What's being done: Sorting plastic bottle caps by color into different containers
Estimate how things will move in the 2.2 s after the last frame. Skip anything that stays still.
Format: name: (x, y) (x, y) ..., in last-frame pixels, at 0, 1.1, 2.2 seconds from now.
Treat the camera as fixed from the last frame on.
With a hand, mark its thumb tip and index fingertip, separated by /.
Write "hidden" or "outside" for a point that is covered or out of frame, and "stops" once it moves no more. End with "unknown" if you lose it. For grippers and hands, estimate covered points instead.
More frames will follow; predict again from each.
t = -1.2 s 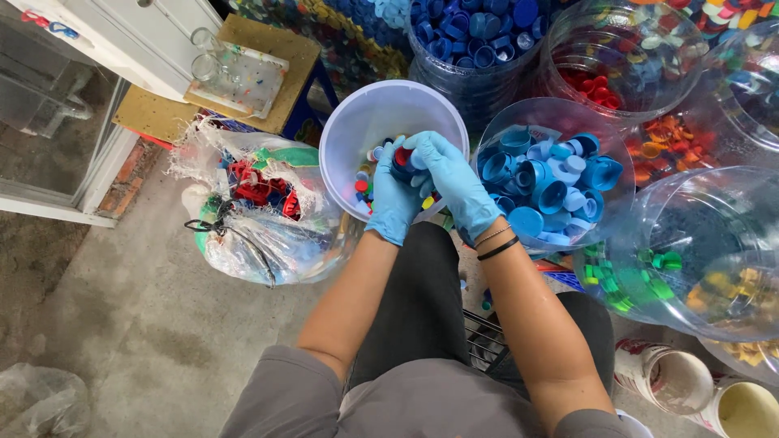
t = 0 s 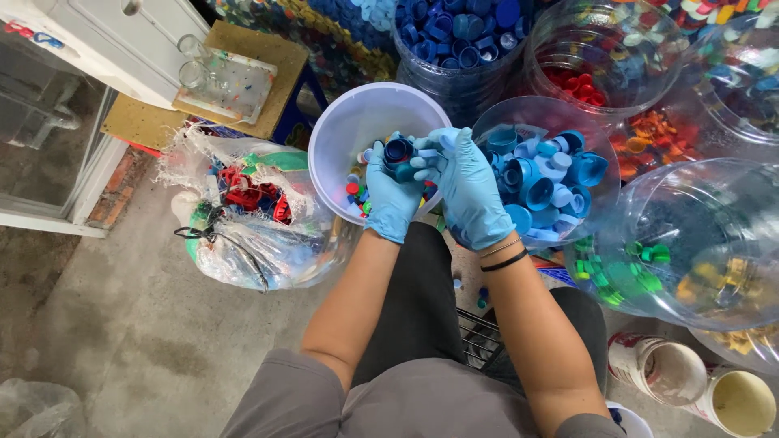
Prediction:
handful of plastic bottle caps: (399, 156) (439, 154) (460, 169)
left hand: (375, 137)/(403, 138) (418, 138)/(433, 134) (451, 143)/(473, 143)
right hand: (456, 122)/(426, 131) (436, 179)/(453, 163) (467, 170)/(468, 165)

